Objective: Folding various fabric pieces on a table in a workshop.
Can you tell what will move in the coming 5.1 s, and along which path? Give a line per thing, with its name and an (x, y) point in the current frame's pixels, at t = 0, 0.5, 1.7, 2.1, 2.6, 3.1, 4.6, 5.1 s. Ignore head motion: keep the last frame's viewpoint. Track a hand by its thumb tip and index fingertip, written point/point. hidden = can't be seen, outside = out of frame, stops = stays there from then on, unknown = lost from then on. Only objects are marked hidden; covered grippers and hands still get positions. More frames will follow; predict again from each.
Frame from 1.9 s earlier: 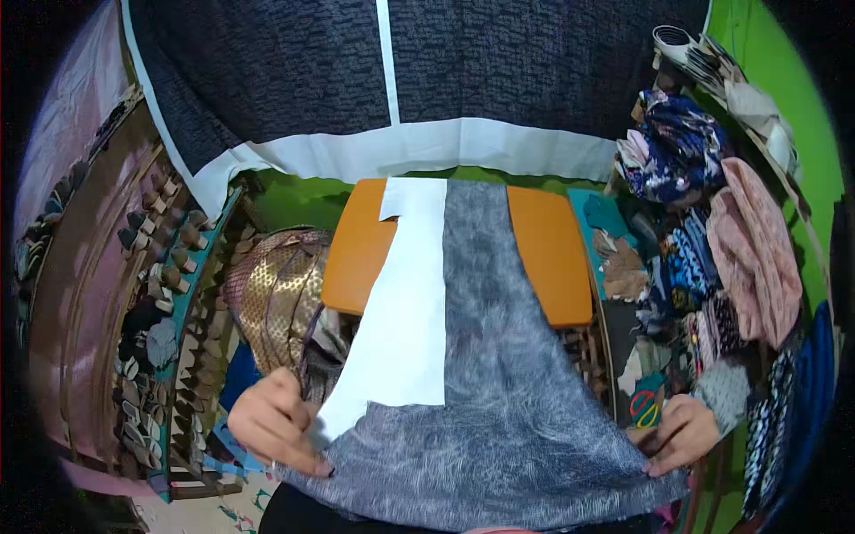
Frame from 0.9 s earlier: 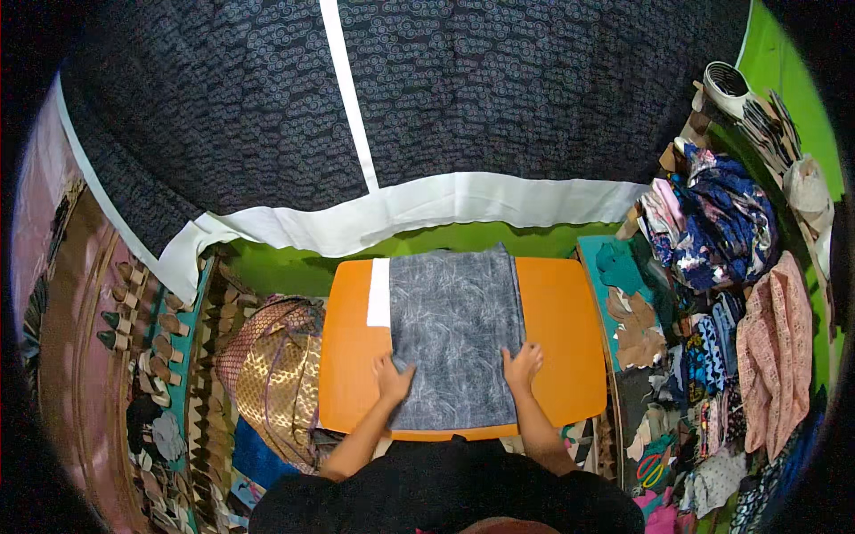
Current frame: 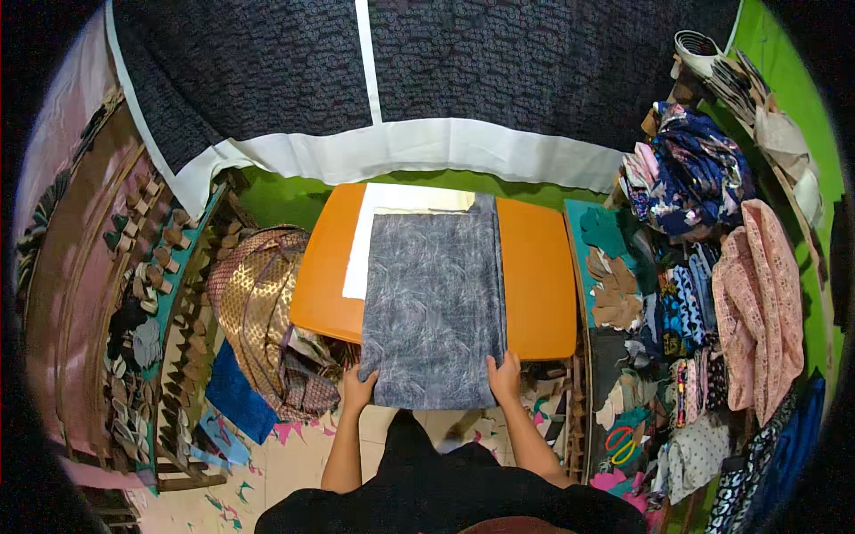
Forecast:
gray patterned fabric with white backing: (432, 307) (429, 326) (431, 277) (423, 251) (455, 227) (438, 270) (435, 266) (427, 268)
left hand: (377, 375)/(367, 366) (371, 411)/(352, 401) (397, 295)/(393, 275) (373, 267)/(422, 274) (417, 163)/(398, 161) (400, 279)/(389, 253) (376, 249)/(368, 236) (356, 349)/(337, 343)
right hand: (491, 358)/(506, 354) (488, 401)/(498, 397) (468, 289)/(470, 274) (488, 247)/(495, 213) (523, 138)/(536, 143) (486, 269)/(498, 256) (473, 271)/(492, 255) (426, 280)/(441, 261)

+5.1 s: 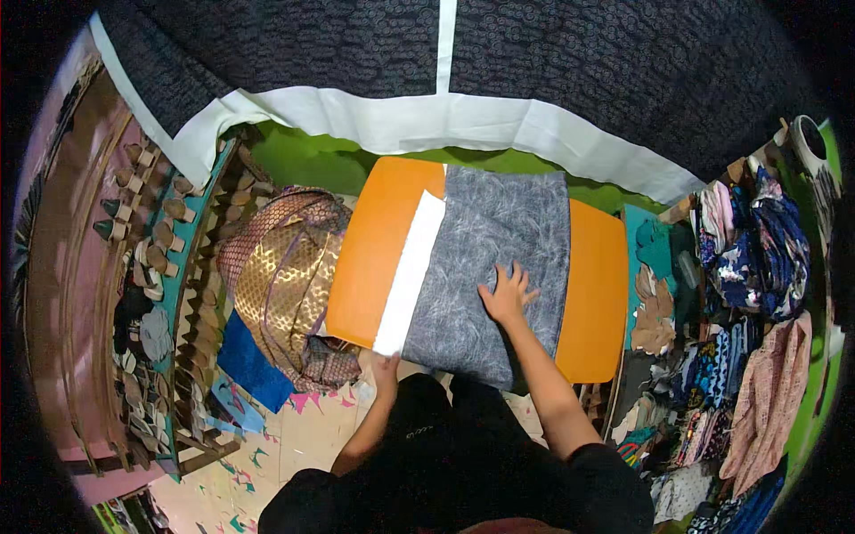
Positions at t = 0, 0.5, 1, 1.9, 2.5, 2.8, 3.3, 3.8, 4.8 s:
gray patterned fabric with white backing: (484, 274) (474, 292) (497, 309) (495, 292) (485, 300) (489, 295) (494, 305) (489, 369) (505, 304)
left hand: (397, 357)/(375, 347) (404, 375)/(391, 369) (415, 391)/(412, 397) (438, 381)/(424, 379) (427, 418)/(424, 413) (414, 408)/(417, 398) (427, 360)/(427, 362) (406, 415)/(392, 403) (443, 237)/(445, 233)
right hand: (482, 288)/(500, 266) (438, 225)/(431, 190) (494, 213)/(485, 210) (448, 185)/(461, 174) (513, 278)/(515, 264) (553, 361)/(570, 350) (515, 384)/(524, 376) (516, 444)/(535, 432) (579, 283)/(579, 278)

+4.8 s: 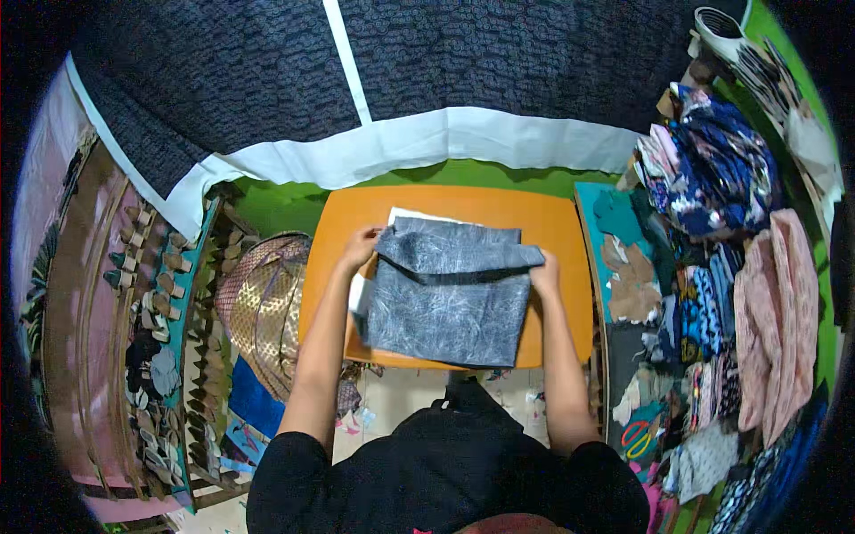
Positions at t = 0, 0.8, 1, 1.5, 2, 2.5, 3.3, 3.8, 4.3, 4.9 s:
gray patterned fabric with white backing: (450, 291) (450, 278) (447, 283) (451, 286) (453, 285) (442, 290) (448, 258) (454, 263) (450, 263) (457, 278)
left hand: (380, 241)/(383, 238) (381, 288)/(362, 285) (383, 322)/(365, 316) (380, 327)/(365, 321) (389, 319)/(384, 313) (356, 312)/(347, 306) (383, 227)/(376, 227) (396, 255)/(386, 256) (410, 259)/(408, 255) (468, 291)/(472, 277)
right hand: (522, 258)/(523, 254) (507, 286)/(527, 282) (495, 323)/(516, 313) (504, 328)/(519, 322) (507, 344)/(522, 342) (510, 349)/(528, 334) (513, 243)/(519, 246) (510, 257)/(523, 253) (444, 285)/(454, 261) (483, 262)/(489, 261)

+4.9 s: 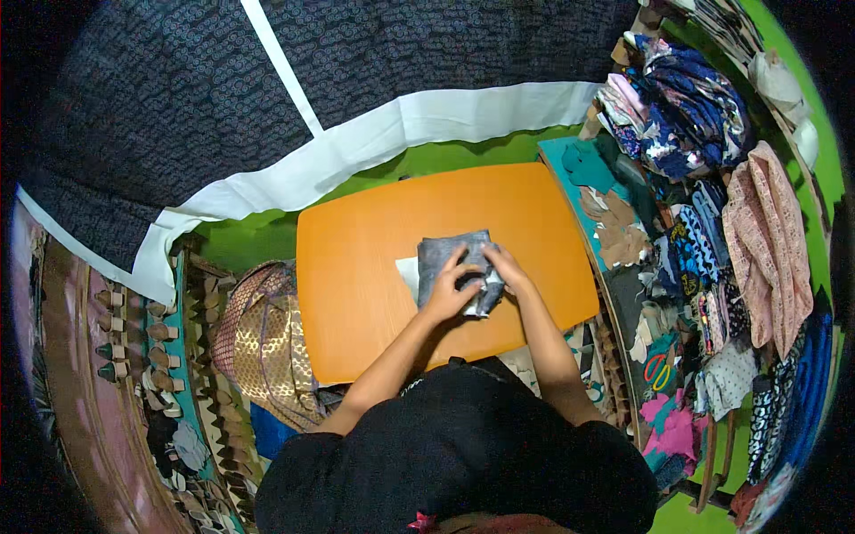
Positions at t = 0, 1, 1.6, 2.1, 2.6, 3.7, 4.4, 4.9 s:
gray patterned fabric with white backing: (457, 271) (418, 284) (416, 278) (459, 249) (470, 157) (453, 248) (463, 290) (533, 419)
left hand: (473, 283)/(474, 268) (349, 310)/(359, 301) (429, 314)/(413, 293) (451, 231)/(453, 207) (431, 151)/(433, 134) (426, 263)/(419, 261) (443, 283)/(445, 279) (515, 411)/(548, 394)
right hand: (478, 249)/(481, 245) (395, 259)/(385, 248) (478, 276)/(493, 267) (509, 224)/(496, 197) (510, 158)/(500, 151) (477, 259)/(487, 264) (491, 308)/(494, 300) (538, 425)/(564, 384)

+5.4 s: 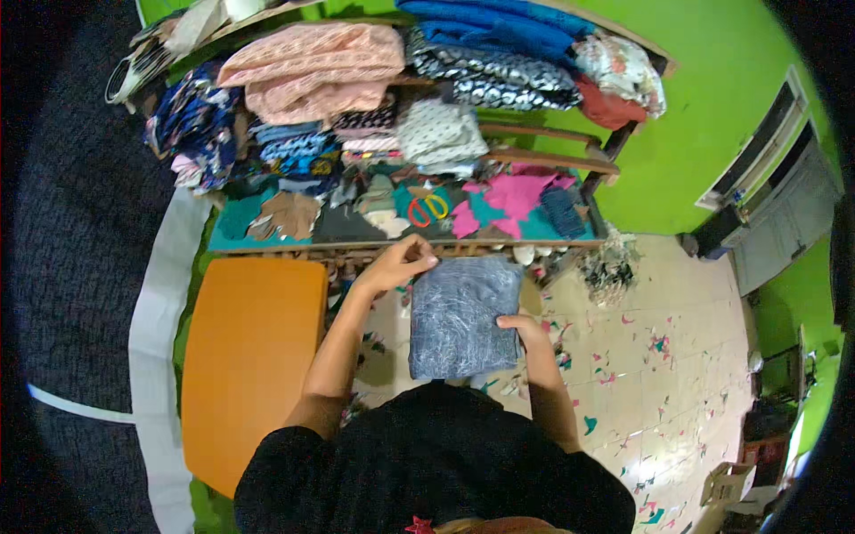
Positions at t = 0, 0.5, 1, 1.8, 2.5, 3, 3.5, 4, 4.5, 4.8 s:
gray patterned fabric with white backing: (464, 316) (520, 207) (526, 176) (524, 154) (513, 142) (513, 142) hidden hidden hidden hidden
left hand: (434, 261)/(430, 256) (460, 206)/(473, 205) (485, 157)/(500, 164) (492, 144)/(491, 132) (465, 235)/(455, 228) (333, 494)/(337, 495) (352, 515)/(359, 516) (303, 520)/(310, 520) outside (264, 510)/(256, 519)
right hand: (496, 326)/(488, 303) (548, 230)/(537, 224) (541, 207)/(536, 197) (525, 146)/(531, 138) (479, 208)/(484, 194) (366, 407)/(363, 409) (332, 489)/(331, 490) (264, 486)/(266, 487) (280, 516)/(278, 518) (277, 512)/(276, 513)

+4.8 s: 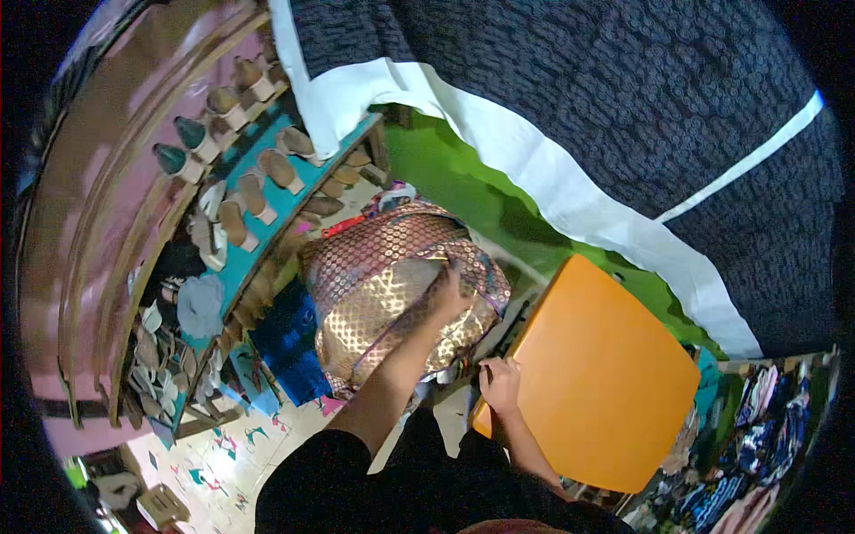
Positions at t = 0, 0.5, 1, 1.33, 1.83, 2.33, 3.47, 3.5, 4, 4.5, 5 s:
gold and maroon brocade fabric: (398, 291) (387, 285) (380, 285) (380, 286) (379, 277) (385, 277) (382, 298) stops
multicolored striped fabric: (440, 344) (440, 344) (440, 344) (428, 345) (435, 319) (464, 317) (551, 324) (550, 323) (589, 324) (686, 232) (549, 274)
left hand: (471, 302)/(459, 271) (402, 281)/(408, 279) (427, 300)/(395, 266) (403, 314)/(398, 297) (357, 265)/(347, 249) (370, 265)/(353, 247) (544, 334)/(546, 341) (545, 341)/(545, 347) (604, 375)/(604, 363) (738, 269)/(739, 259) (543, 391)/(532, 352)
right hand: (485, 369)/(484, 366) (488, 364)/(487, 361) (470, 337)/(474, 332) (451, 316)/(464, 312) (458, 314)/(460, 316) (477, 329)/(478, 326) (610, 390)/(613, 378) (619, 392)/(619, 380) (704, 399)/(710, 378) (802, 339)/(799, 309) (603, 391)/(620, 375)

